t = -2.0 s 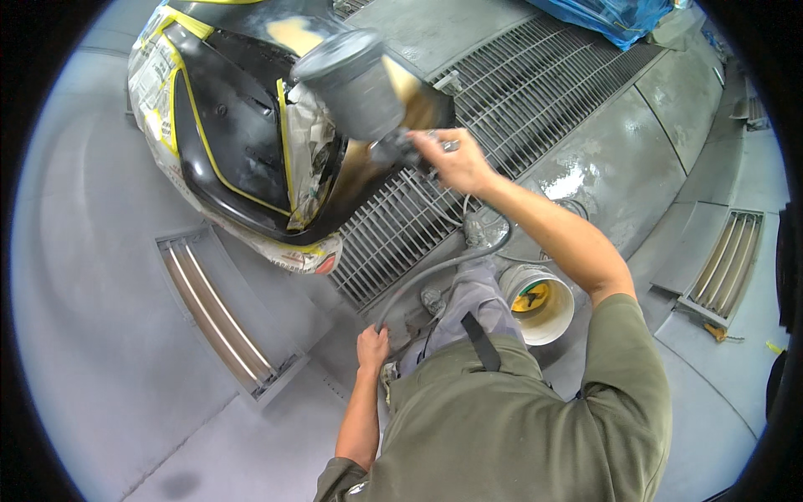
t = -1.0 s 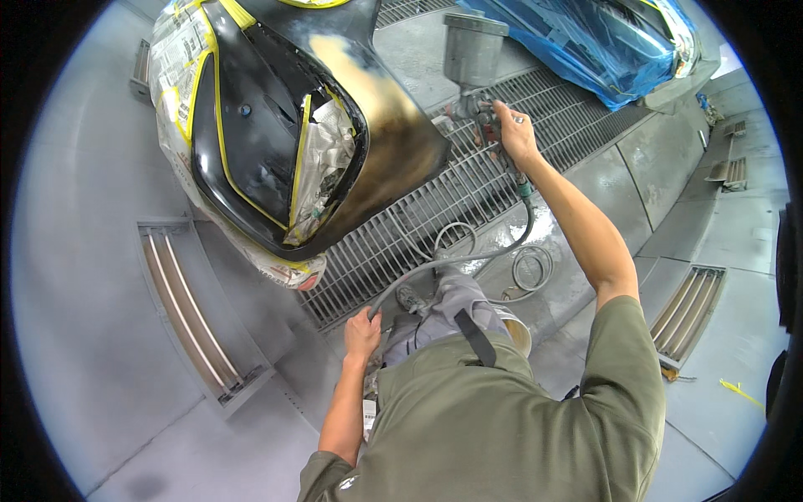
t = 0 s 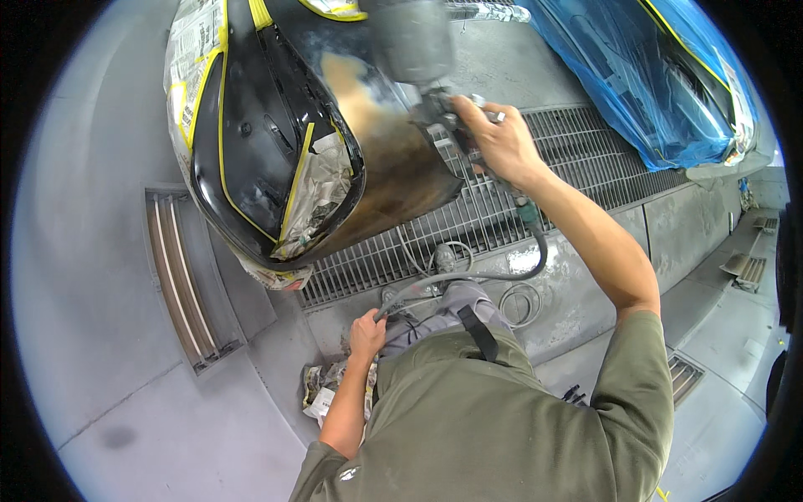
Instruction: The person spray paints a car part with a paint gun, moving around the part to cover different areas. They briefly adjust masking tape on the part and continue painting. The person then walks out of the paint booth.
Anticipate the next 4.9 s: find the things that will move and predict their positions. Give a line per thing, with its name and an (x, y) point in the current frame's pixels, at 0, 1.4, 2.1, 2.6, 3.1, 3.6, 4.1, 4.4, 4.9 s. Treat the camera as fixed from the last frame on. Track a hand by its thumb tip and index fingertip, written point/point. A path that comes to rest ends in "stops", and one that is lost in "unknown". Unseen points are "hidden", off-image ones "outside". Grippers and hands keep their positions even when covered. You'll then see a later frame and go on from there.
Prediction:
gray paint spray gun with cup: (429, 85) outside outside (489, 19) (486, 93) (473, 61) (441, 66) (468, 125) (474, 136)
gray air hose: (483, 276) (458, 269) (442, 263) (475, 285) (492, 298) (497, 226) (503, 183) (535, 194) (543, 221)
left hand: (383, 317)/(378, 314) (374, 301)/(370, 298) (366, 304)/(365, 301) (373, 312)/(367, 306) (364, 330)/(362, 326) (401, 305)/(388, 304) (465, 293)/(451, 303) (518, 284)/(505, 295) (514, 308)/(504, 318)
right hand: (459, 102)/(460, 121) outside/(380, 33) outside (502, 10)/(487, 39) (505, 93)/(491, 117) (502, 73)/(480, 75) (467, 69)/(448, 74) (491, 116)/(475, 123) (494, 133)/(484, 144)

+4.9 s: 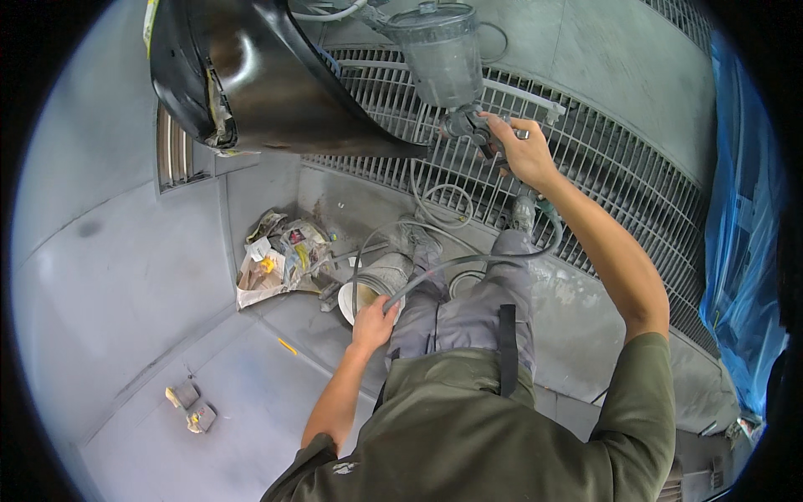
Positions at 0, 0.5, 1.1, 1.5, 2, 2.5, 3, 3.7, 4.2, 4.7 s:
gray paint spray gun with cup: (457, 103) (451, 99) (462, 103) (461, 119) (192, 196) (88, 152) (115, 133) (138, 224) (146, 220) (118, 157)
gray air hose: (483, 259) (457, 272) (462, 276) (465, 282) (472, 258) (411, 180) (396, 241) (387, 259) (377, 260) (385, 296)
left hand: (396, 304)/(388, 302) (365, 317)/(361, 318) (375, 315)/(369, 315) (376, 310)/(370, 307) (376, 292)/(371, 284) (343, 248)/(345, 239) (318, 267)/(322, 262) (317, 259)/(316, 253) (308, 259)/(308, 255) (317, 263)/(319, 257)
right hand: (484, 114)/(475, 120) (461, 107)/(447, 118) (467, 114)/(465, 131) (470, 126)/(476, 143) (446, 109)/(446, 104) (140, 84)/(164, 32) (152, 76)/(184, 24) (189, 158)/(213, 126) (221, 150)/(217, 133) (138, 123)/(178, 92)

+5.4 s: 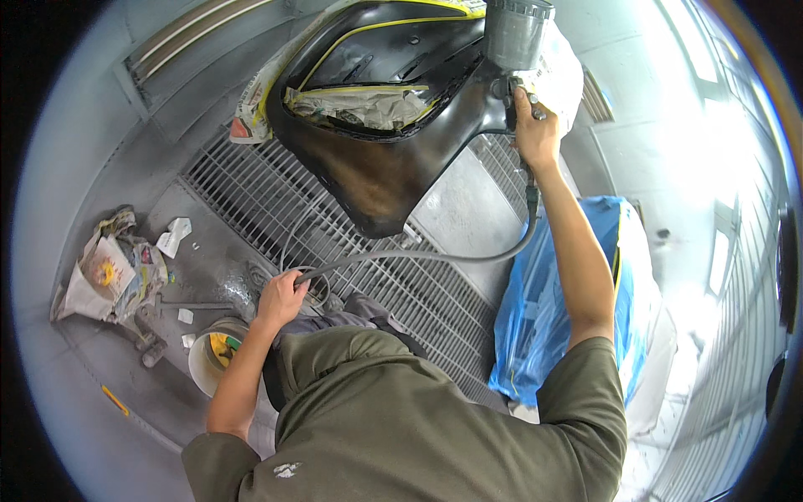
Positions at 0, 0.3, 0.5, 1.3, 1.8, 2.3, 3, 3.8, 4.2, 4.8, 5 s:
gray paint spray gun with cup: (513, 69) (475, 209) (394, 326) (211, 418) (212, 374) (238, 368) hidden hidden hidden hidden hidden
gray air hose: (445, 257) (425, 290) (396, 300) (313, 376) (301, 358) (325, 390) hidden hidden hidden hidden hidden
left hand: (307, 285)/(301, 282) (315, 333)/(309, 325) (331, 366)/(320, 364) (440, 425)/(445, 422) (480, 356)/(484, 354) (461, 354)/(461, 352) (471, 411)/(472, 406) (537, 438)/(534, 437) (529, 444)/(527, 442) (583, 475)/(581, 475) (606, 482)/(599, 490)
right hand: (512, 93)/(514, 107) (440, 193)/(431, 176) (375, 245)/(358, 226) (222, 373)/(213, 363) (225, 346)/(218, 327) (322, 349)/(325, 348) (436, 487)/(434, 487) (488, 489)/(485, 489) (532, 492)/(529, 492) (539, 482)/(537, 481) (550, 484)/(547, 485)

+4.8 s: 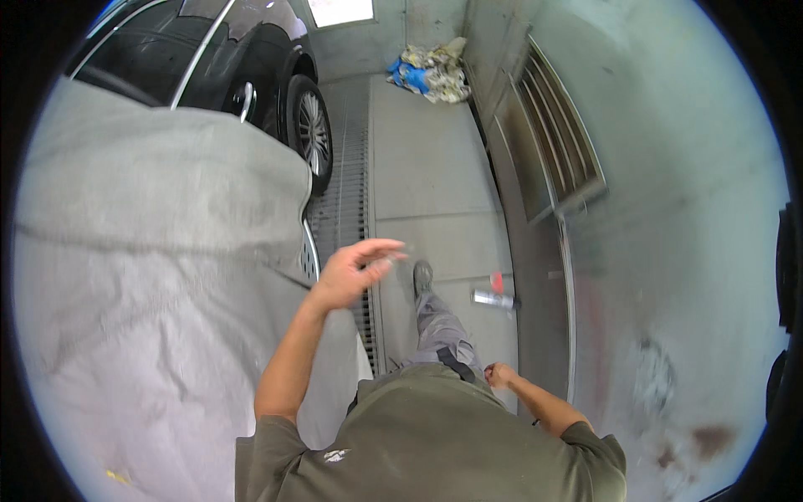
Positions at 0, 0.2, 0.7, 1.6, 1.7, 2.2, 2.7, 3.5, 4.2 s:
pale metal booth door: (504, 31) (504, 31) (504, 31) (531, 21) (526, 17) (573, 53) (589, 50) (615, 65) hidden
left hand: (385, 267)/(393, 250) (279, 40)/(537, 33) outside (427, 39)/(427, 43) (427, 41)/(427, 44) (421, 53)/(417, 57) (478, 57)/(476, 59) (623, 133)/(622, 136) (640, 185)/(638, 184)
right hand: (482, 384)/(482, 385) (488, 252)/(492, 255) (479, 132)/(482, 141) outside outside outside/(565, 6) (615, 48)/(619, 48) (616, 81)/(616, 70) (668, 197)/(666, 200)

